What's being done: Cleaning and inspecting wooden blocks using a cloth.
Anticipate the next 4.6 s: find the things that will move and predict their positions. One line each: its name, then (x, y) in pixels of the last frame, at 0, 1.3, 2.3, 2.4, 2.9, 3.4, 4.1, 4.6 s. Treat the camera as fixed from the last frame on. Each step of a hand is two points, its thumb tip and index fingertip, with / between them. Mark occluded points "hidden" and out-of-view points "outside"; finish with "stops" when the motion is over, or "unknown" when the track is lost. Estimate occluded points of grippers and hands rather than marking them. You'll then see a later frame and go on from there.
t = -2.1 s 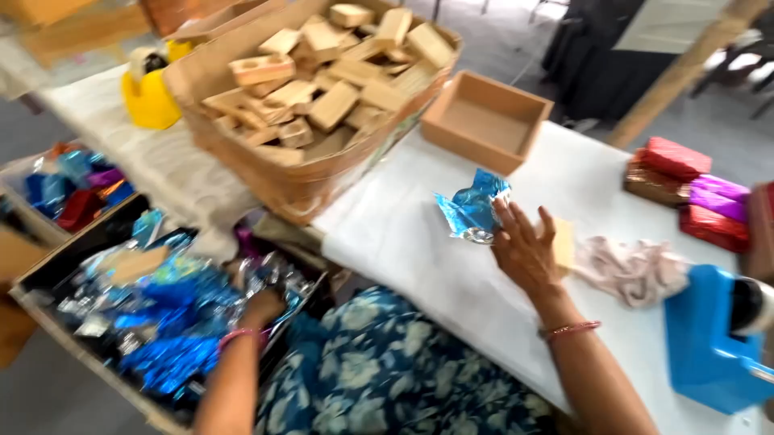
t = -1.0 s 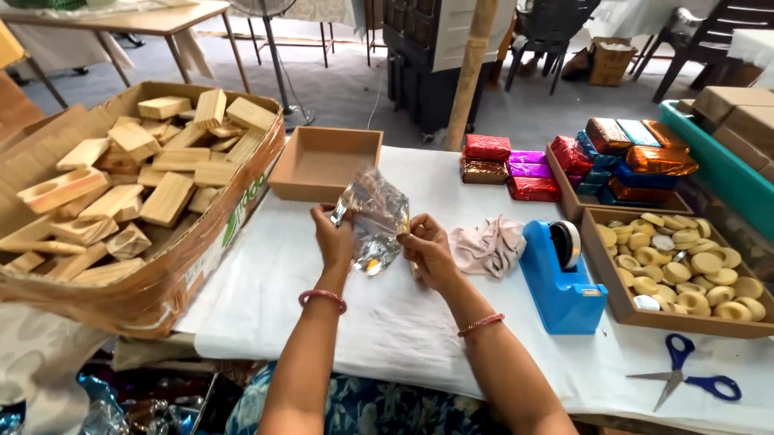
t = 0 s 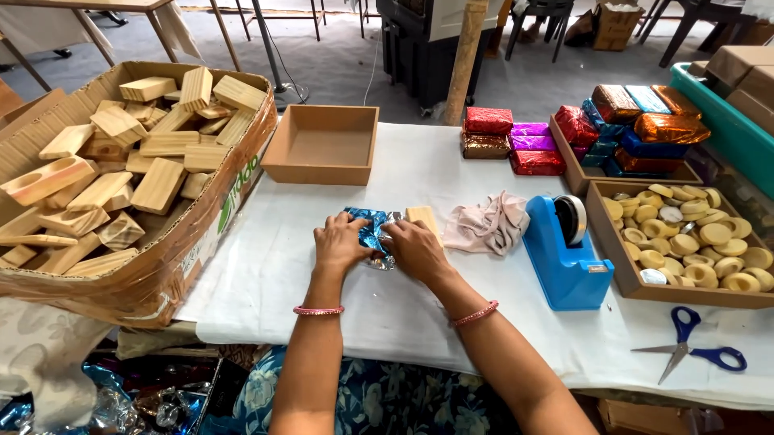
blue and silver foil sheet: (373, 233) (351, 223) (401, 252) (409, 246) (409, 244) (409, 237) (400, 245) (397, 243)
rectangular wooden block: (422, 222) (425, 226) (394, 235) (394, 256) (399, 262) (399, 262) (399, 262) (388, 260)
left hand: (380, 253)/(368, 224) (384, 230)/(383, 223) (380, 228)/(371, 208) (373, 226)/(362, 205) (388, 222)/(391, 204) (378, 215)/(378, 192) (375, 220)/(364, 202) (380, 225)/(376, 224)
right hand: (383, 242)/(383, 230) (417, 233)/(435, 202) (395, 258)/(390, 218) (398, 274)/(385, 240) (419, 228)/(423, 221) (440, 206)/(441, 192) (433, 223)/(442, 216) (405, 279)/(388, 239)

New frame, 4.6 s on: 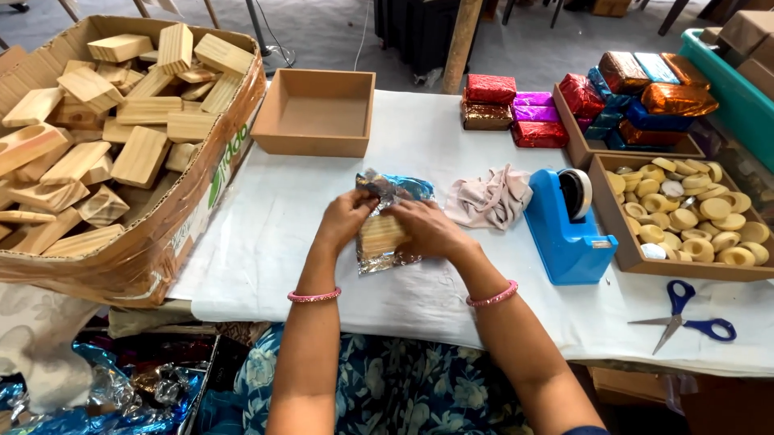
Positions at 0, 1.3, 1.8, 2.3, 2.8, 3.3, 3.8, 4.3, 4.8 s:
blue and silver foil sheet: (392, 217) (398, 201) (398, 201) (400, 204) (397, 204) (396, 203) (400, 218) stops
rectangular wooden block: (382, 236) (400, 218) (407, 211) (404, 210) (407, 206) (404, 211) (401, 223) (408, 227) (401, 223)
left hand: (374, 200)/(370, 198) (408, 244)/(397, 218) (396, 222)/(384, 217) (394, 214)/(381, 213) (393, 212)/(389, 202) (393, 212)/(389, 205) (395, 222)/(391, 217) (406, 239)/(398, 222) (401, 237)/(344, 160)
right hand: (400, 255)/(383, 214) (425, 226)/(425, 219) (434, 222)/(433, 214) (442, 230)/(438, 212) (408, 218)/(413, 192) (406, 225)/(407, 207) (422, 250)/(405, 224) (415, 206)/(417, 192) (427, 201)/(423, 174)

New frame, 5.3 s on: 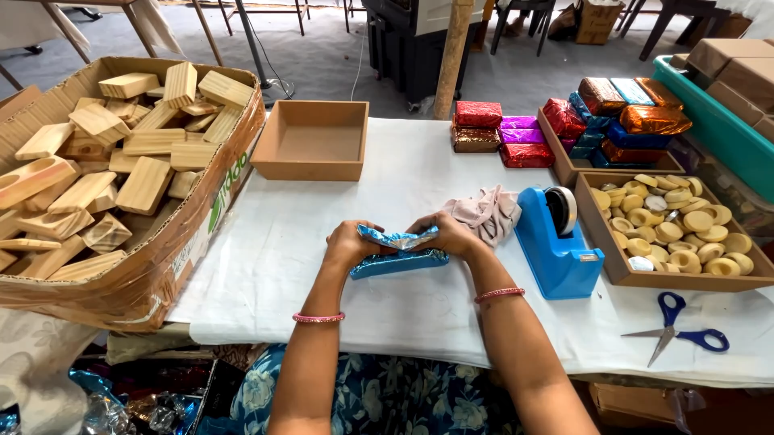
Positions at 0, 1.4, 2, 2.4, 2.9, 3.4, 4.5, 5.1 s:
blue and silver foil sheet: (398, 249) (386, 241) (394, 239) (390, 241) (383, 241) (400, 235) (404, 247) (389, 241)
left hand: (393, 252)/(380, 231) (376, 241)/(376, 227) (381, 236)/(377, 229) (381, 238)/(374, 231) (369, 238)/(368, 226) (388, 244)/(390, 237) (395, 244)/(390, 237) (349, 222)/(352, 223)
right hand: (413, 253)/(406, 238) (397, 251)/(392, 225) (407, 239)/(409, 216) (403, 255)/(398, 228) (403, 247)/(399, 235) (419, 260)/(419, 255) (409, 246)/(413, 237) (410, 249)/(401, 230)

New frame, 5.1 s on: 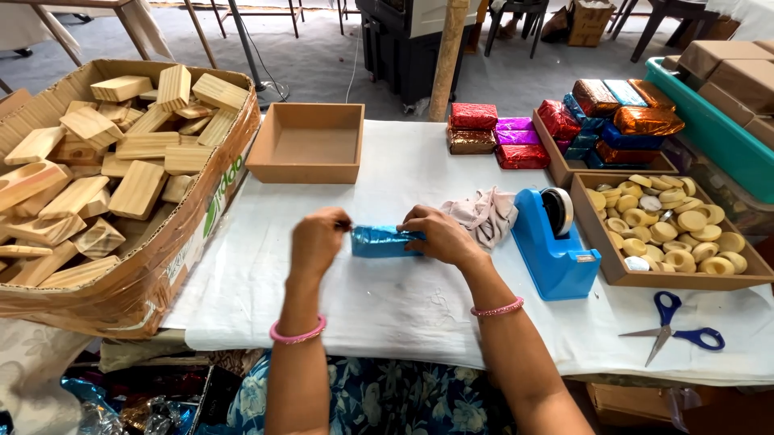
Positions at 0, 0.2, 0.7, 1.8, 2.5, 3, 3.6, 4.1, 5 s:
blue and silver foil sheet: (386, 240) (389, 238) (403, 239) (410, 235) (408, 232) (396, 236) (404, 231) (401, 235) (394, 221)
left hand: (345, 221)/(349, 222) (369, 232)/(355, 206) (389, 241)/(386, 232) (388, 233)/(386, 231) (390, 236)/(386, 231) (388, 234)/(386, 234) (390, 238)/(390, 232) (393, 245)/(391, 233) (389, 229)/(370, 210)
right hand: (406, 248)/(398, 230) (410, 244)/(400, 226) (425, 241)/(423, 231) (584, 238)/(579, 245) (532, 292)/(529, 287) (399, 223)/(410, 204) (401, 235)/(416, 238) (407, 241)/(397, 204) (392, 226)/(403, 199)

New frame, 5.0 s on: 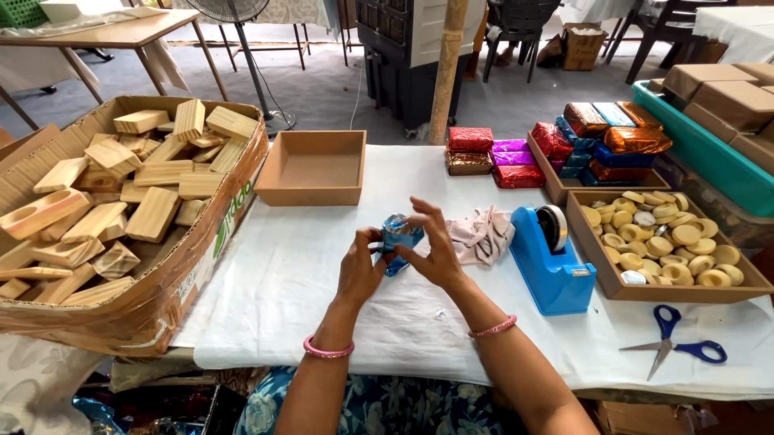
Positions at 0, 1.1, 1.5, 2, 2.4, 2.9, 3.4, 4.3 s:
blue and silver foil sheet: (398, 243) (400, 248) (403, 246) (410, 249) (414, 250) (397, 246) (401, 247) (400, 258)
left hand: (393, 251)/(374, 233) (397, 249)/(382, 230) (397, 249)/(387, 232) (405, 254)/(399, 235) (407, 258)/(397, 243) (393, 243)/(385, 227) (399, 244)/(397, 235) (393, 246)/(398, 238)
right hand: (396, 247)/(406, 221) (413, 238)/(409, 232) (408, 247)/(418, 216) (424, 241)/(426, 210) (423, 240)/(426, 207) (405, 246)/(420, 231) (408, 241)/(407, 236) (404, 255)/(400, 242)

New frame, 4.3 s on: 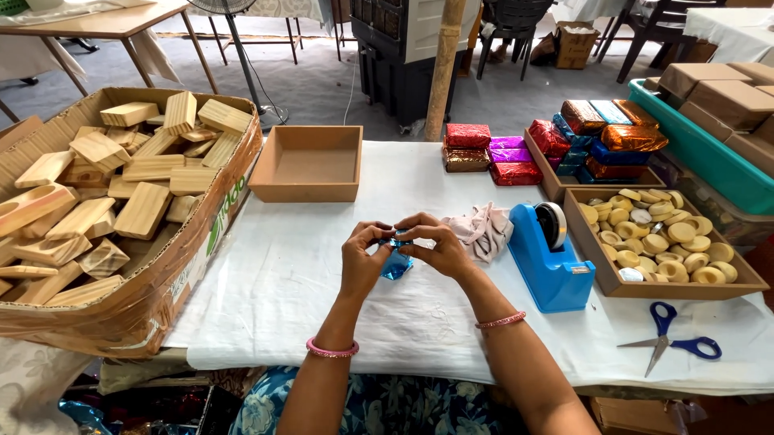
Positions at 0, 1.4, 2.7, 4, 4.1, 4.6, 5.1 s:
blue and silver foil sheet: (395, 255) (404, 247) (396, 248) (404, 246) (408, 245) (423, 227) (404, 236)
left hand: (389, 243)/(393, 235) (404, 240)/(405, 226) (401, 242)/(397, 230) (406, 235)/(399, 235) (406, 234)/(400, 232) (393, 243)/(372, 203) (400, 250)/(397, 218)
right hand: (400, 252)/(395, 239) (599, 257)/(594, 260) (412, 225)/(410, 235) (416, 231)/(427, 232) (418, 241)/(424, 233) (426, 233)/(440, 196) (401, 250)/(412, 236)

